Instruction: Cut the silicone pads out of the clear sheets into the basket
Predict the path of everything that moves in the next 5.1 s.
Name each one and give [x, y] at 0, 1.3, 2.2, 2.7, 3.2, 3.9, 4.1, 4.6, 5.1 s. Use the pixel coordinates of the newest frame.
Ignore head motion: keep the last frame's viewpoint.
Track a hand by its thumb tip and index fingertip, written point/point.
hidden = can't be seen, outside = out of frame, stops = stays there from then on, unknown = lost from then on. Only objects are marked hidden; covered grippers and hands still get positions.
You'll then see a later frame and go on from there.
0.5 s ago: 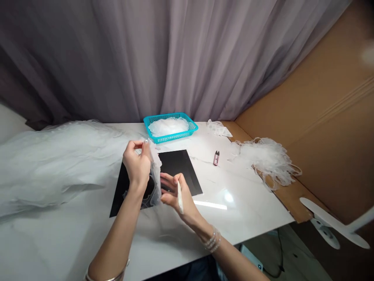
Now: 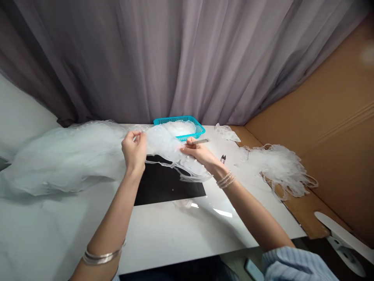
white-handled craft knife: [199, 142] [192, 175] [187, 197] [191, 189] [223, 145] [202, 186] [213, 162] [195, 170] [195, 169]
clear silicone sheet: [169, 150] [172, 171] [172, 171] [172, 171] [179, 174] [171, 174] [177, 174] [178, 175] [180, 175]
translucent silicone pad: hidden [175, 167] [175, 167] [175, 166] [202, 153] [175, 171] [179, 178] [180, 177] [180, 175]
right hand: [181, 151]/[190, 148] [176, 175]/[176, 178] [175, 181]/[175, 186] [180, 173]/[173, 170] [211, 147]/[209, 144] [179, 181]/[170, 178] [194, 153]/[189, 163] [179, 166]/[180, 171] [177, 163]/[180, 170]

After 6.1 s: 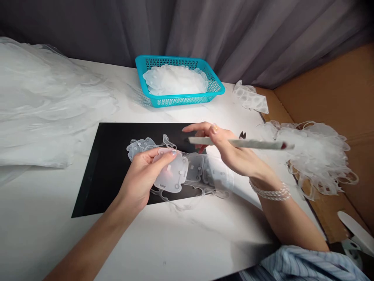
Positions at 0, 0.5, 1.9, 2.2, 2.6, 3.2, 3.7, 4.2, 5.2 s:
white-handled craft knife: [240, 144] [246, 147] [266, 140] [217, 165] [218, 166] [214, 173] [214, 172] [220, 154] [207, 160]
left hand: [179, 150]/[179, 156] [175, 147]/[178, 154] [175, 147]/[179, 153] [184, 159]/[182, 162] [182, 159]/[182, 161] [180, 160]/[180, 162] [184, 161]/[182, 166] [178, 154]/[174, 157] [180, 157]/[179, 162]
right hand: [201, 128]/[185, 134] [193, 149]/[190, 150] [204, 133]/[195, 138] [184, 155]/[183, 161] [185, 156]/[186, 164] [187, 156]/[185, 163] [188, 155]/[186, 162] [187, 145]/[186, 152] [181, 144]/[185, 150]

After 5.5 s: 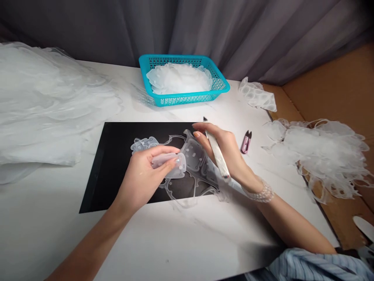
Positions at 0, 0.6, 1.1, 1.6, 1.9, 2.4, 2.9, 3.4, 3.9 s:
white-handled craft knife: [217, 151] [231, 169] [207, 197] [209, 194] [239, 92] [236, 76] [251, 169] [228, 157] [220, 173]
clear silicone sheet: [184, 172] [177, 177] [161, 185] [161, 185] [174, 170] [173, 163] [163, 168] [163, 160] [162, 161]
translucent silicone pad: [172, 165] [173, 167] [168, 154] [168, 152] [201, 82] hidden hidden hidden hidden
left hand: [181, 157]/[179, 155] [180, 156]/[178, 152] [159, 147]/[172, 140] [155, 143]/[167, 133] [151, 136]/[148, 125] [167, 137]/[161, 137] [162, 152]/[159, 136] [192, 190]/[188, 170] [193, 193]/[190, 172]
right hand: [195, 134]/[192, 134] [185, 153]/[182, 159] [190, 182]/[176, 181] [192, 174]/[179, 172] [210, 64]/[207, 73] [224, 63]/[217, 73] [231, 150]/[217, 144] [196, 160]/[191, 161] [191, 170]/[186, 172]

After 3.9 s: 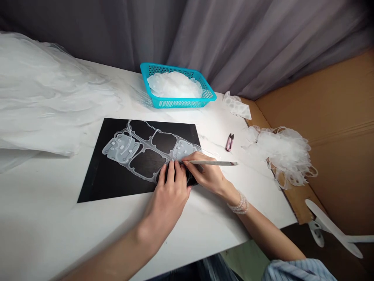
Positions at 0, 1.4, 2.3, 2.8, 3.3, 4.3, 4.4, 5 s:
white-handled craft knife: [210, 163] [252, 121] [237, 151] [225, 161] [223, 164] [223, 162] [219, 165] [258, 178]
clear silicone sheet: [161, 154] [169, 152] [171, 147] stops
translucent silicone pad: [183, 150] [217, 128] [184, 161] [180, 159] [174, 158] [170, 155] [174, 155] [186, 157]
left hand: [187, 184]/[184, 166] [183, 183]/[181, 165] [195, 153]/[195, 155] [193, 149]/[190, 151] [185, 147]/[181, 149] [181, 146]/[177, 145] [183, 146]/[180, 144] [183, 147]/[192, 144]
right hand: [187, 162]/[182, 164] [229, 118]/[231, 119] [209, 138]/[217, 149] [191, 143]/[209, 147] [195, 143]/[210, 148] [198, 141]/[211, 148] [198, 141]/[212, 150] [202, 149]/[229, 157]

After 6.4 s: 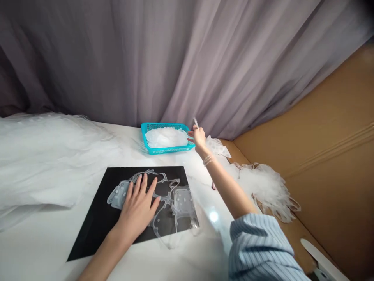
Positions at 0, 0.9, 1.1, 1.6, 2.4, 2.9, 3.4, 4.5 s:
white-handled craft knife: hidden [215, 208] [210, 207] [209, 193] [191, 203] [188, 230] [178, 237] [224, 172]
clear silicone sheet: [160, 198] [142, 203] [142, 196] [141, 200] [139, 200] [139, 200] [139, 200] [143, 192]
translucent silicone pad: [183, 201] [183, 201] [183, 201] [183, 201] [183, 201] [183, 201] [183, 201] [193, 179]
left hand: [156, 192]/[157, 177] [171, 227]/[169, 204] [157, 208]/[157, 192] [172, 229]/[171, 207] [166, 225]/[166, 203] [166, 225]/[166, 204] [164, 225]/[165, 205] [168, 212]/[169, 205]

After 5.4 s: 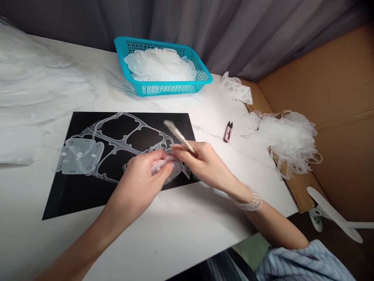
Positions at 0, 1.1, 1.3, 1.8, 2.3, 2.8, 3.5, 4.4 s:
white-handled craft knife: [181, 137] [247, 157] [248, 162] [239, 178] [263, 152] [205, 178] [199, 181] [204, 176]
left hand: [174, 161]/[174, 168] [177, 155]/[179, 155] [177, 154]/[181, 155] [179, 154]/[183, 157] [177, 152]/[179, 154] [179, 159]/[179, 160] [183, 163]/[182, 167] [185, 163]/[184, 167]
right hand: [175, 146]/[176, 160] [187, 160]/[184, 162] [184, 163]/[181, 163] [181, 167]/[178, 168] [200, 142]/[192, 147] [179, 159]/[180, 162] [185, 159]/[185, 164] [183, 152]/[190, 162]

